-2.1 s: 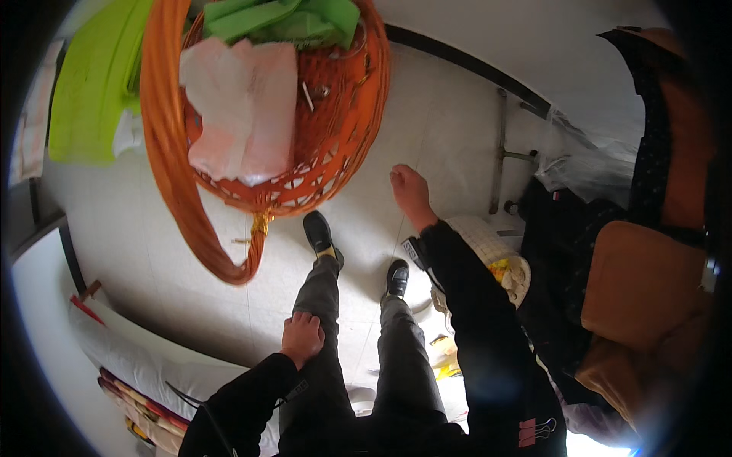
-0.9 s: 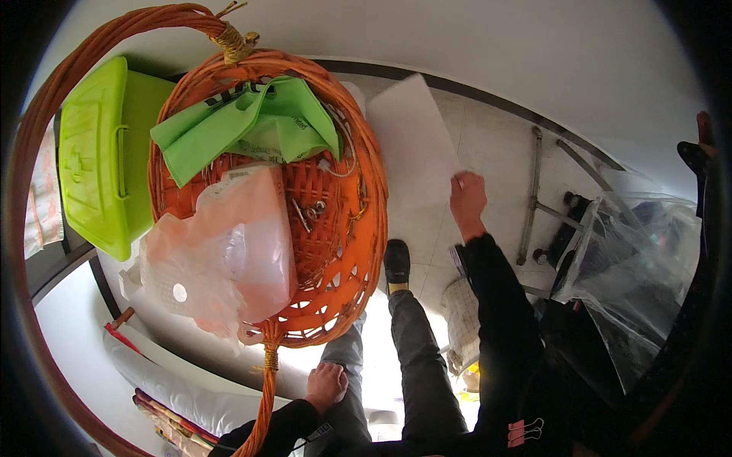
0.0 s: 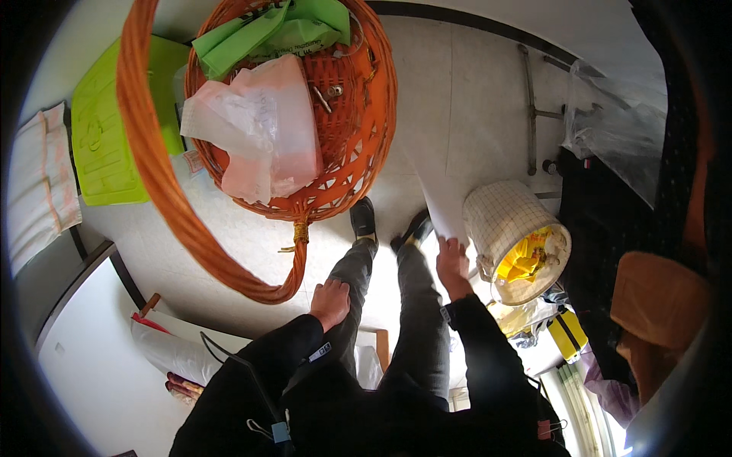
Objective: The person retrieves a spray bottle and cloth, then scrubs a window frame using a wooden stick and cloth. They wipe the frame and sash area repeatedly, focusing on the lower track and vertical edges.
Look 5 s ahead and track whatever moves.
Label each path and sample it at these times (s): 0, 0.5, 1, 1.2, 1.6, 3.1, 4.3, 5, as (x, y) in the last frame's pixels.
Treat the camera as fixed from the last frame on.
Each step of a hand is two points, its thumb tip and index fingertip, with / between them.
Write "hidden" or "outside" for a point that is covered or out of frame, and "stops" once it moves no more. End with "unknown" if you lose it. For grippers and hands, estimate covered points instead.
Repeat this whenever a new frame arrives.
white sheet of paper: (440, 200) (470, 309) (509, 352) hidden hidden hidden hidden hidden
left hand: (346, 295)/(343, 292) (349, 308)/(347, 304) (336, 329)/(334, 324) (310, 315)/(311, 312) (245, 280)/(247, 278) (172, 247)/(179, 244) (144, 192)/(152, 189) (145, 194)/(154, 198)
right hand: (442, 251)/(442, 239) (468, 334)/(471, 331) (468, 353)/(469, 353) (462, 351)/(458, 351) (442, 343)/(447, 342) (195, 213)/(211, 210) (194, 114)/(202, 106) (172, 128)/(179, 119)

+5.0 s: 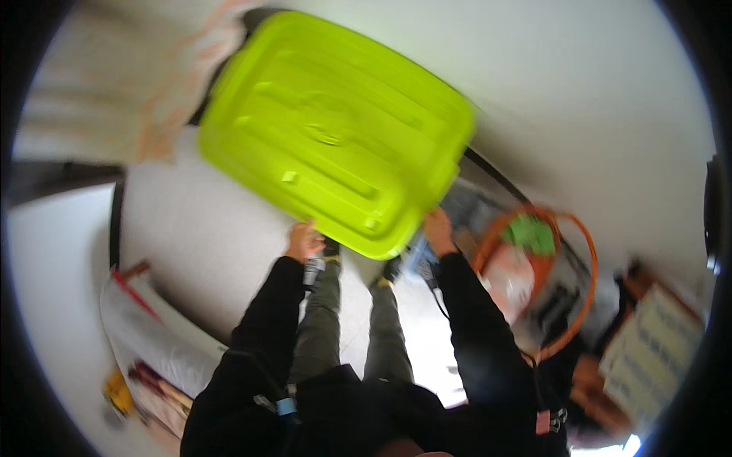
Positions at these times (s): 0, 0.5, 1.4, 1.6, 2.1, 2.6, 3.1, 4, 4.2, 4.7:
orange wicker basket with bags inside: (515, 265) (506, 263) (446, 345) (422, 338) (421, 323) (414, 313) stops
lime green storage box: (335, 131) (348, 115) stops
clear plastic storage box of clothes: (460, 228) (460, 228) (460, 228) (460, 228) (460, 228) (460, 228) (460, 228) (462, 198) (456, 205) (456, 214)
spray bottle with blue base: (455, 265) (455, 265) (455, 265) (447, 254) (445, 245) (431, 236) (400, 226) stops
crumpled tan rag: (463, 226) (463, 226) (463, 226) (463, 226) (463, 226) (452, 223) (425, 339) hidden hidden hidden
left hand: (311, 219)/(312, 226) (325, 273)/(325, 272) (423, 270)/(439, 240) (429, 266)/(448, 239) (434, 257)/(450, 232) (426, 249)/(438, 222) (392, 220)/(389, 206) (400, 174)/(393, 175) (397, 172)/(384, 172) (403, 177)/(391, 176)
right hand: (425, 214)/(428, 208) (572, 297)/(577, 299) (478, 374)/(472, 378) (455, 361)/(449, 366) (454, 339)/(458, 338) (446, 238)/(451, 231) (431, 347)/(436, 347) (504, 229)/(503, 239) (493, 243)/(488, 253) (488, 267)/(480, 274)

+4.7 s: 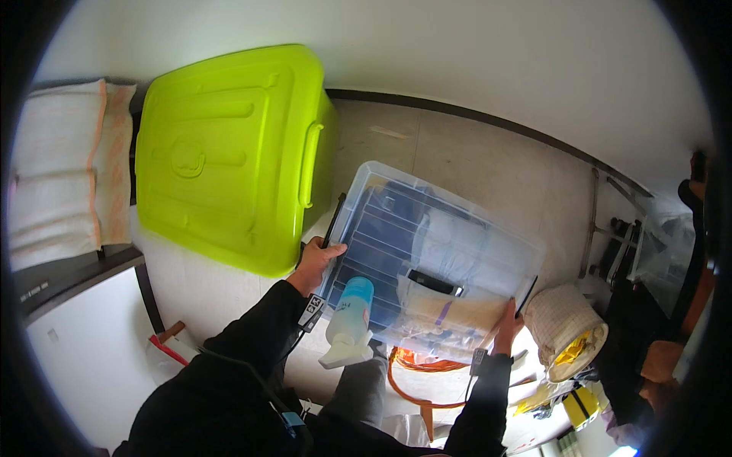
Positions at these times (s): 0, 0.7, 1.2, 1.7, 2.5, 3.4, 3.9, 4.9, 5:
clear plastic storage box of clothes: (432, 265) (408, 213) (351, 221) (62, 243) hidden outside outside outside outside
left hand: (343, 246)/(336, 244) (337, 196)/(328, 193) (265, 184)/(275, 175) (82, 239)/(62, 198) outside (135, 414)/(133, 398) (137, 405)/(130, 388) outside outside
right hand: (514, 297)/(508, 305) (528, 265)/(521, 272) (529, 297)/(523, 291) (495, 323)/(484, 302) outside outside outside (442, 454)/(445, 453) (439, 453)/(443, 451)

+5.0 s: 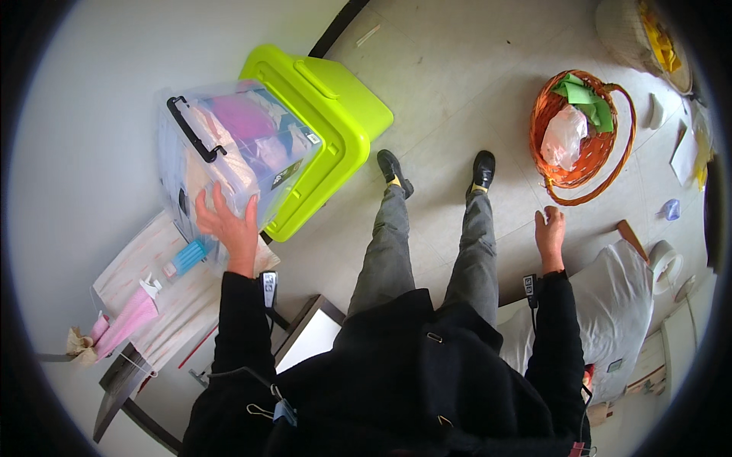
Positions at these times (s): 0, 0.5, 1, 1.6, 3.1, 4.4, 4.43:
clear plastic storage box of clothes: (234, 166) (239, 156) (236, 147) (236, 146) (226, 143) (216, 145) (216, 145)
left hand: (245, 202)/(218, 187) (230, 198)/(202, 177) (225, 199)/(202, 176) (217, 200)/(189, 177) (212, 212)/(190, 188) (231, 198)/(218, 197) (231, 198)/(219, 198)
right hand: (540, 213)/(546, 210) (512, 204)/(515, 203) (353, 169)/(369, 153) (411, 143)/(413, 140) (292, 110)/(294, 111) (272, 91)/(270, 89) (277, 89)/(274, 86)

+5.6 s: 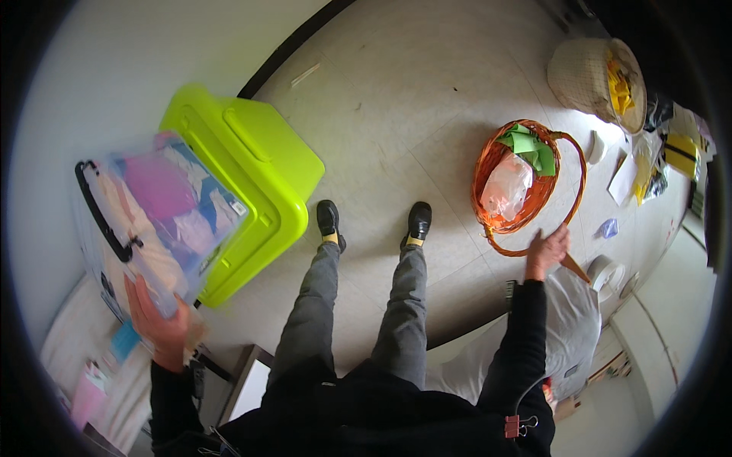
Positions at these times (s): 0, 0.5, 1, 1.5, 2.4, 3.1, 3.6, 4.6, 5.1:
orange wicker basket with bags inside: (516, 177) (515, 178) (466, 186) (371, 182) (377, 201) (371, 209) (392, 147) (358, 125) (358, 125)
clear plastic storage box of clothes: (158, 223) (156, 230) (148, 255) (134, 289) (135, 275) (129, 274) (118, 276) (125, 280) (138, 275)
left hand: (165, 295)/(138, 276) (166, 290)/(138, 272) (173, 285)/(143, 266) (182, 282)/(149, 263) (186, 279)/(151, 259) (187, 279)/(153, 259) (190, 280)/(154, 260) (198, 261)/(164, 240) (211, 312)/(192, 306)
right hand: (542, 231)/(566, 225) (547, 216)/(548, 222) (493, 209)/(494, 215) (404, 202)/(405, 209) (371, 225)/(368, 232) (378, 223)/(379, 223) (388, 176)/(388, 178) (429, 268)/(432, 264) (440, 270)/(446, 265)

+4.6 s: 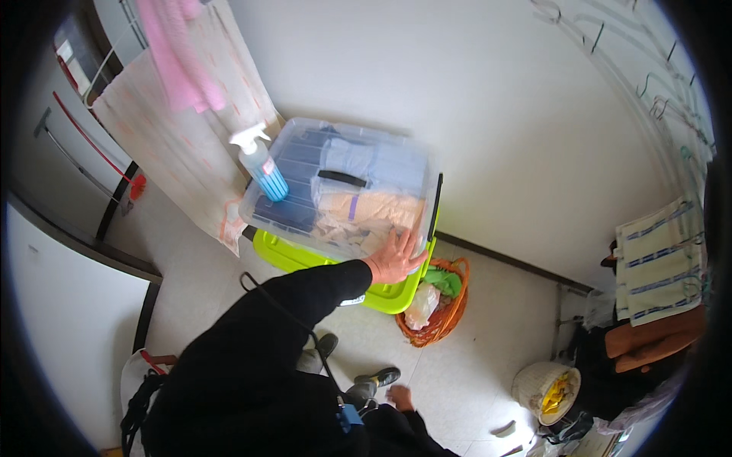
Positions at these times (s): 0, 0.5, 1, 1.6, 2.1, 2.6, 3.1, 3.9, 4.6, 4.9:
spray bottle with blue base: (262, 166) (262, 166) (262, 166) (262, 166) (262, 166) (267, 162) (275, 160) outside (491, 442) (495, 408)
left hand: (406, 269)/(425, 250) (326, 273)/(312, 250) (292, 237)/(274, 212) (278, 224)/(271, 209) (250, 202)/(231, 191) (275, 153)/(249, 136) (287, 149)/(264, 112) outside (493, 430)/(516, 414) (508, 388)/(526, 359)
right hand: (386, 394)/(389, 394) (425, 388)/(427, 390) (421, 397)/(421, 399) (419, 418)/(419, 419) (409, 410)/(410, 412) (384, 412)/(378, 412) (388, 403)/(387, 404) outside outside outside

